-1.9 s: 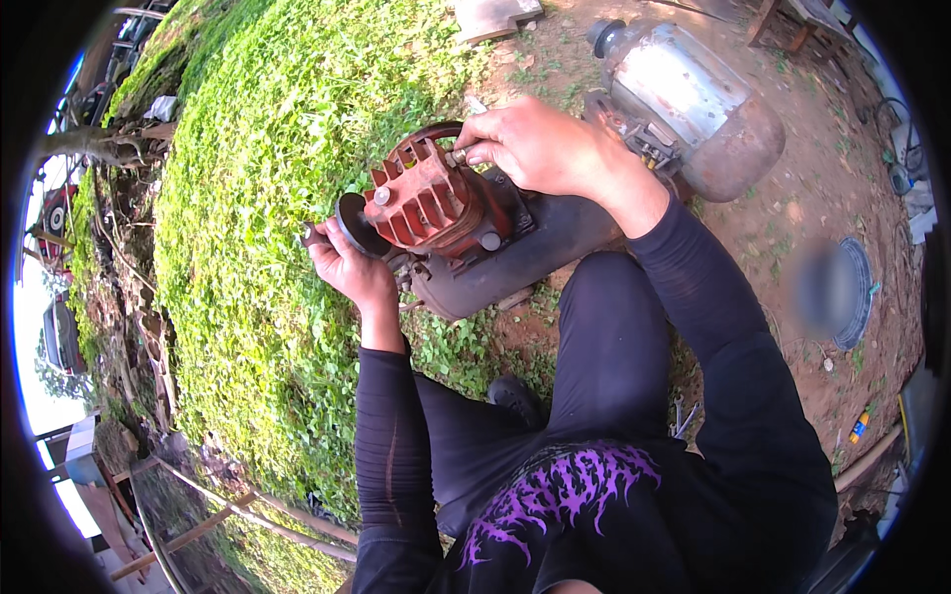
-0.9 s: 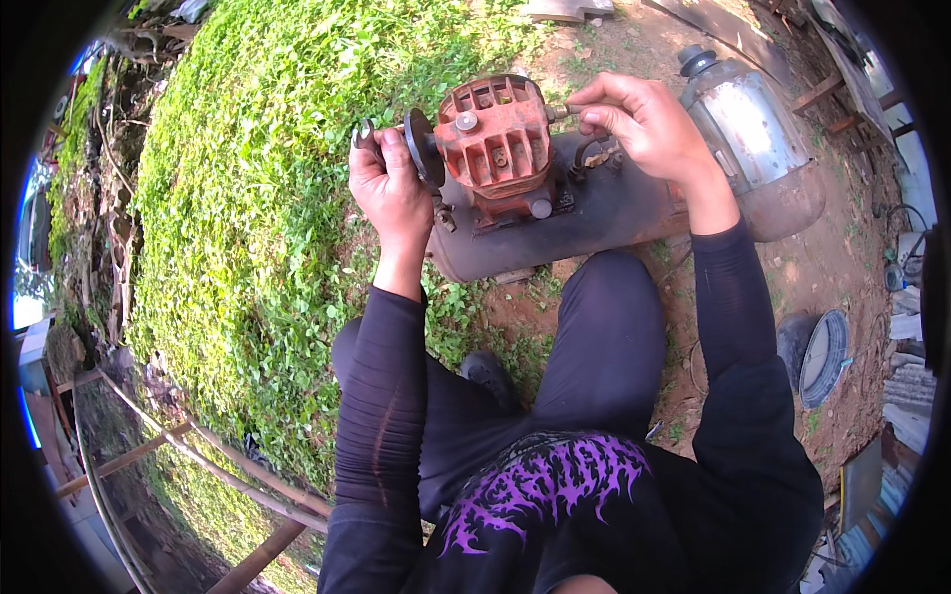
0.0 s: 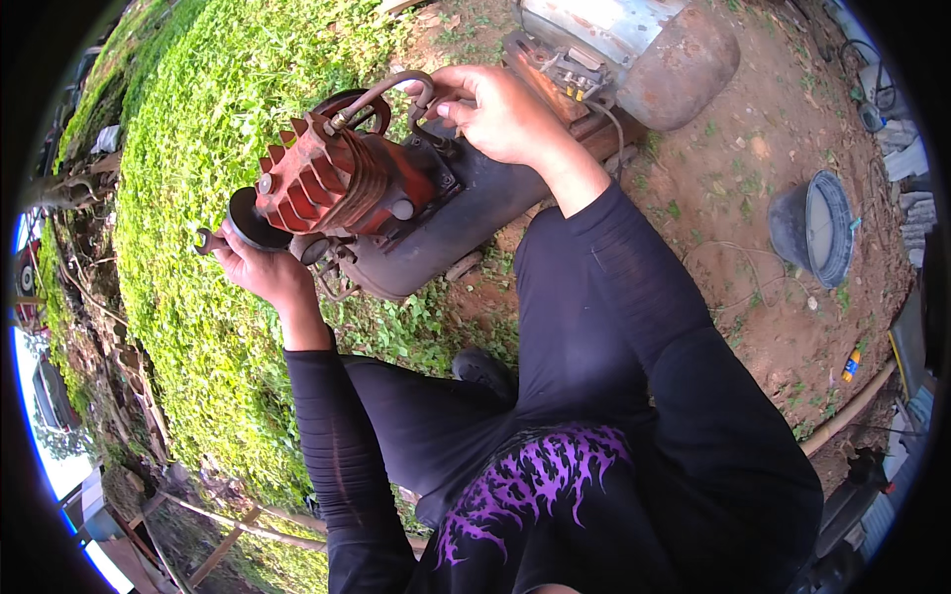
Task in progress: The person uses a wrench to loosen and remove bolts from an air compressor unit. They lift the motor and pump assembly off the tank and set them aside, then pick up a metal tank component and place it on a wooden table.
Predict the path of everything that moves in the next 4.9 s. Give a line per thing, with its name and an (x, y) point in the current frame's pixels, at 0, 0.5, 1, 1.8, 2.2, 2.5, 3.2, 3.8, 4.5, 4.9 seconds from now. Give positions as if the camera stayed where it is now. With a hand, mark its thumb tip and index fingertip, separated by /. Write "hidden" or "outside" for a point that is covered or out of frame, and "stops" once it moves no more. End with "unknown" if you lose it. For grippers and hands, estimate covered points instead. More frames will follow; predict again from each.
dark open-ended wrench: (217, 244) (216, 244) (214, 244) (208, 253) (201, 257) (205, 253) (203, 255) (201, 250) (205, 250) (209, 250)
large silver combination wrench: hidden hidden hidden hidden hidden hidden hidden hidden (648, 235) (666, 244)
small silver wrench: hidden hidden hidden hidden hidden hidden hidden (657, 244) (643, 230) (643, 230)
slim silver wrench: hidden hidden hidden (638, 391) (638, 391) (638, 391) (648, 326) (653, 257) (631, 252) (631, 252)
left hand: (227, 229)/(230, 212) (222, 228)/(228, 216) (219, 227)/(227, 216) (262, 238)/(233, 199) (253, 247)/(226, 207) (253, 244)/(226, 208) (258, 244)/(225, 208) (260, 237)/(225, 209) (249, 229)/(220, 218) (223, 231)/(231, 218)
right hand: (438, 104)/(425, 97) (443, 148)/(439, 128) (435, 147)/(432, 131) (628, 388)/(661, 382) (641, 391)/(659, 379) (638, 392)/(650, 386) (638, 378)/(651, 380) (657, 268)/(664, 264) (646, 254)/(653, 250) (672, 262)/(667, 265)

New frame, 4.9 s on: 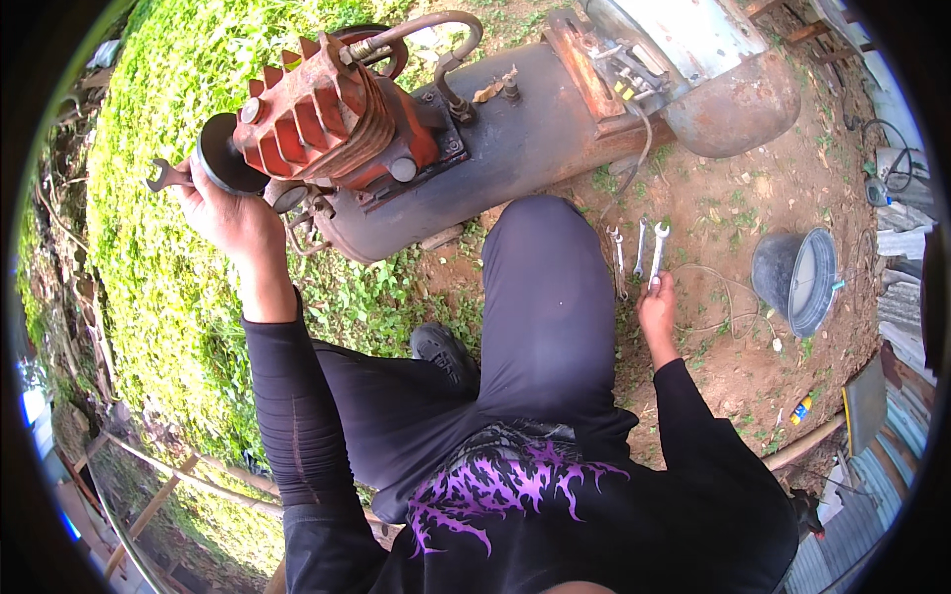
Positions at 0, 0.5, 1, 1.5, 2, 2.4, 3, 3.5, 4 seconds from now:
large silver combination wrench: (657, 258) (514, 122) (500, 137) (468, 150) (489, 163) (661, 293) (646, 264) (679, 226) (514, 129)
left hand: (197, 157)/(209, 142) (202, 146)/(211, 142) (201, 154)/(211, 151) (200, 158)/(212, 149) (197, 158)/(209, 150) (233, 166)/(208, 132) (239, 168)/(209, 135) (244, 174)/(210, 137) (199, 155)/(212, 140)
right hand: (658, 278)/(653, 278) (542, 138)/(525, 114) (521, 153)/(521, 143) (468, 168)/(468, 173) (493, 190)/(487, 195) (660, 288)/(656, 286) (647, 278)/(642, 269) (686, 232)/(673, 208) (551, 139)/(541, 125)

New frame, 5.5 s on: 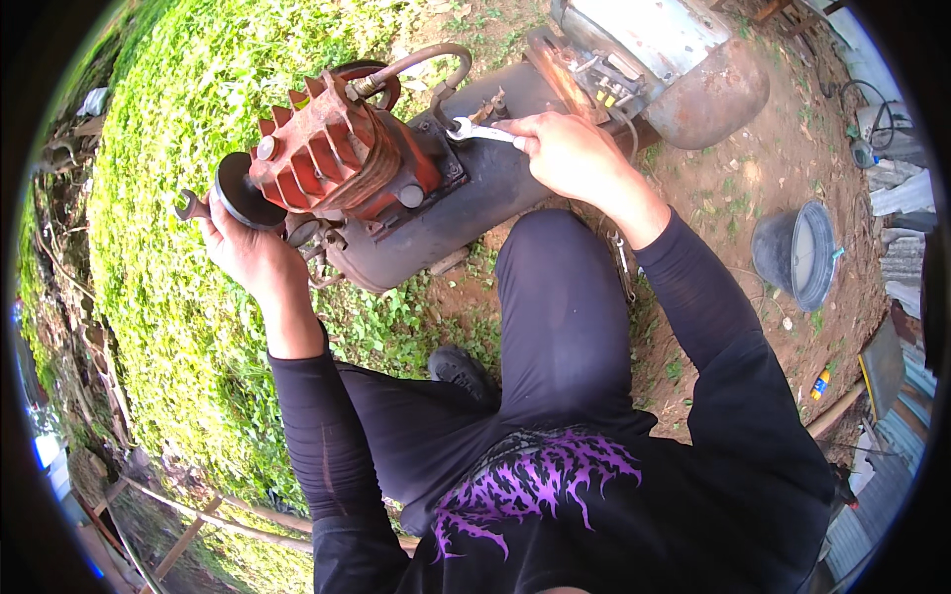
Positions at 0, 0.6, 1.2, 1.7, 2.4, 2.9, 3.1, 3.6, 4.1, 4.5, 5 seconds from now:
dark open-ended wrench: (204, 209) (204, 214) (202, 217) (200, 217) (194, 215) (198, 218) (200, 229) (196, 224) stops
large silver combination wrench: (501, 137) (503, 134) (500, 133) (505, 132) (503, 146) (499, 149) (499, 154) (470, 174) (492, 159) (497, 142) (495, 145)
left hand: (216, 195)/(220, 177) (218, 197)/(222, 181) (216, 198)/(223, 180) (223, 198)/(220, 184) (247, 169)/(230, 169) (229, 184)/(229, 167) (214, 200)/(231, 164) (239, 177)/(224, 172) (211, 198)/(231, 163) (203, 198)/(230, 161) (200, 202)/(224, 161)
right hand: (530, 141)/(508, 129) (530, 135)/(502, 124) (527, 136)/(500, 124) (534, 132)/(507, 124) (523, 155)/(508, 142) (519, 156)/(500, 138) (513, 162)/(495, 148) (473, 185)/(470, 185) (503, 165)/(500, 160) (509, 144)/(498, 139) (503, 149)/(494, 141)

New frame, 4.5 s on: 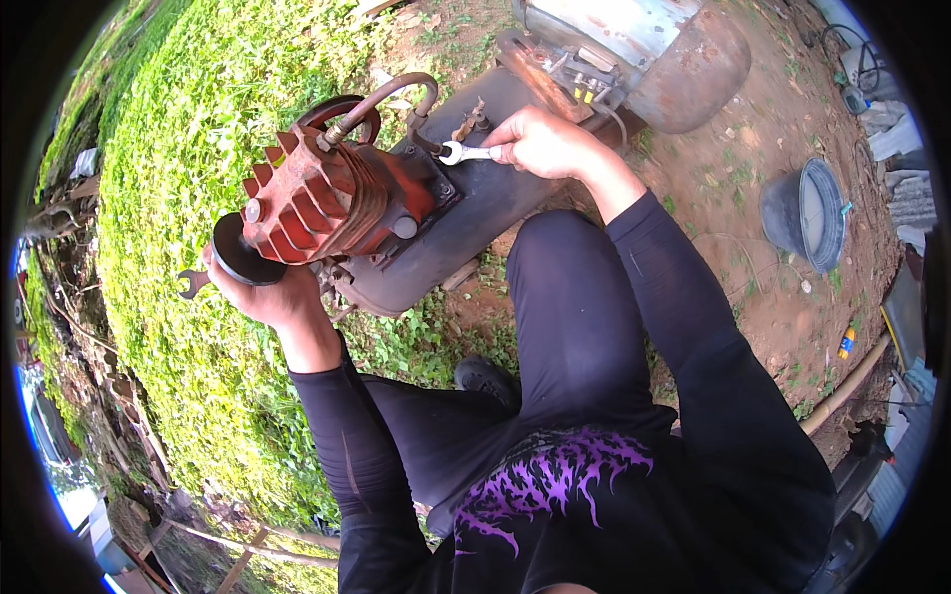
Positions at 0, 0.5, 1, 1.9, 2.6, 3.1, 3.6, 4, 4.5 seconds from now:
large silver combination wrench: (486, 153) (484, 157) (470, 145) (473, 141) (460, 136) (466, 134) (467, 129) (467, 128) (459, 134)
right hand: (498, 154)/(487, 150) (493, 160)/(482, 153) (481, 149)/(465, 142) (497, 130)/(471, 129) (480, 119)/(478, 120) (490, 119)/(471, 117) (489, 121)/(466, 117) (484, 120)/(456, 118) (481, 115)/(458, 116)

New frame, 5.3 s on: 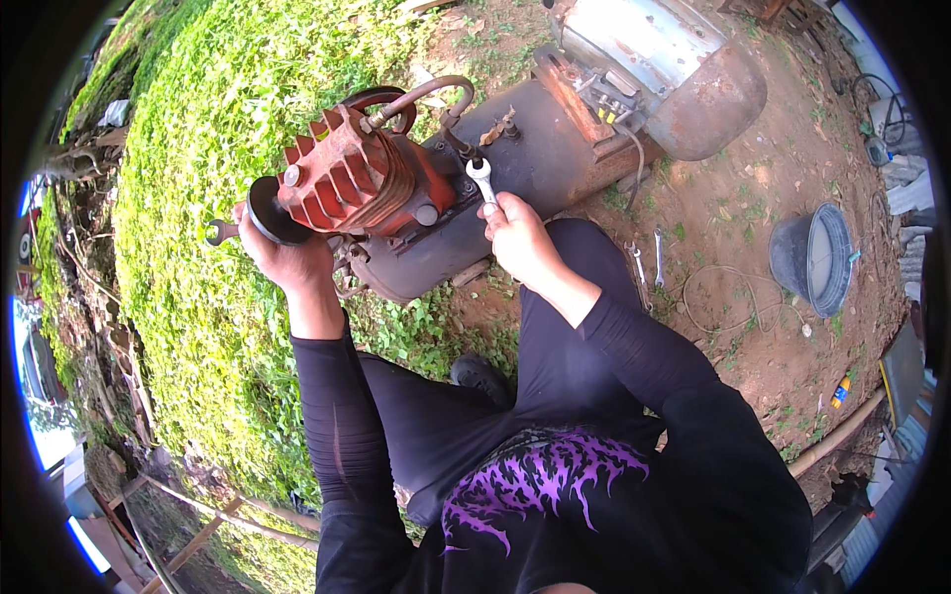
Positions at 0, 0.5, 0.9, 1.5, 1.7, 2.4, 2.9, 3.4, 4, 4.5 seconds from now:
dark open-ended wrench: (233, 230) (228, 230) (222, 212) (227, 223) (227, 224) (257, 224) (256, 227) (260, 219) (265, 242) (262, 213)
large silver combination wrench: (487, 193) (506, 182) (510, 183) (543, 212) (549, 211) (559, 215) (564, 215) (556, 208) (439, 147) (446, 125)
left hand: (243, 211)/(258, 189) (267, 201)/(268, 189) (247, 186)/(258, 178) (263, 175)/(269, 191) (251, 181)/(264, 199) (264, 186)/(285, 208) (267, 187)/(286, 208) (272, 179)/(291, 210) (274, 192)/(290, 209) (271, 179)/(289, 204)
right hand: (490, 204)/(489, 212) (527, 195)/(517, 183) (517, 197)/(513, 185) (517, 229)/(531, 229) (525, 229)/(538, 225) (533, 221)/(544, 218) (536, 225)/(548, 225) (521, 210)/(540, 216) (369, 196)/(424, 155) (394, 164)/(426, 136)

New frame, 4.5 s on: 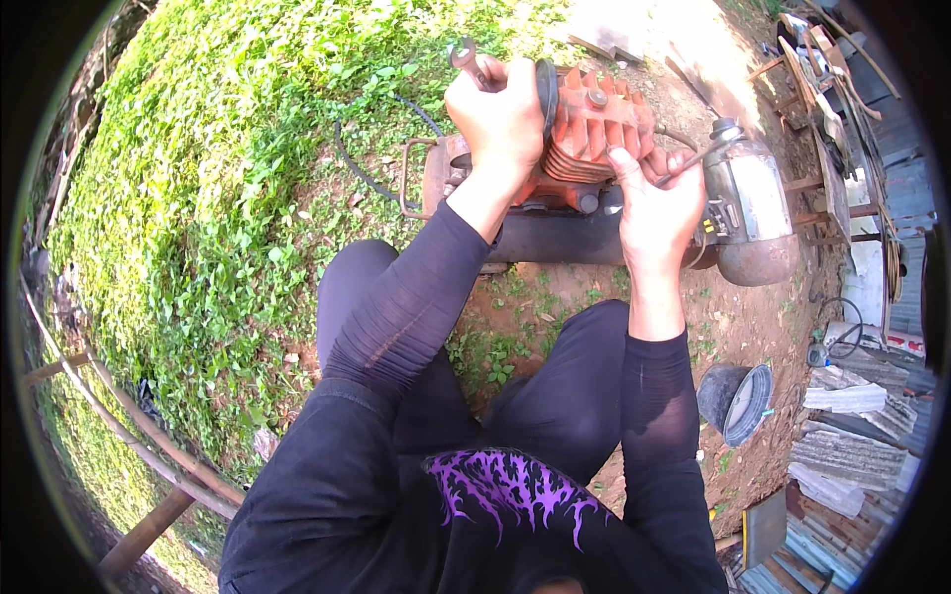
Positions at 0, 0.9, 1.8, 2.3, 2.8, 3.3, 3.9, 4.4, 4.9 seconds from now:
red finned compressor pump: (587, 137) (593, 135) (547, 260) (434, 341) (296, 279) (333, 248) (362, 244) stops
dark open-ended wrench: (475, 71) (484, 52) (562, 292) (380, 397) (276, 322) (348, 351) (481, 391) (573, 437) (589, 417)
large silver combination wrench: (684, 166) (692, 176) (687, 329) (577, 365) (369, 242) (368, 234) (539, 393) (606, 436) (619, 421)
left hand: (517, 59)/(517, 92) (552, 41)/(547, 76) (575, 255)/(558, 265) (380, 350)/(375, 375) (284, 317)/(287, 333) (314, 312)/(320, 324) (496, 374)/(510, 376) (535, 222)/(535, 155) (557, 216)/(549, 149)
right hand: (619, 150)/(661, 157) (643, 143)/(690, 152) (653, 338)/(692, 313) (500, 402)/(535, 362) (342, 297)/(360, 260) (353, 272)/(373, 248) (499, 415)/(510, 417) (578, 452)/(593, 446) (593, 436)/(605, 432)

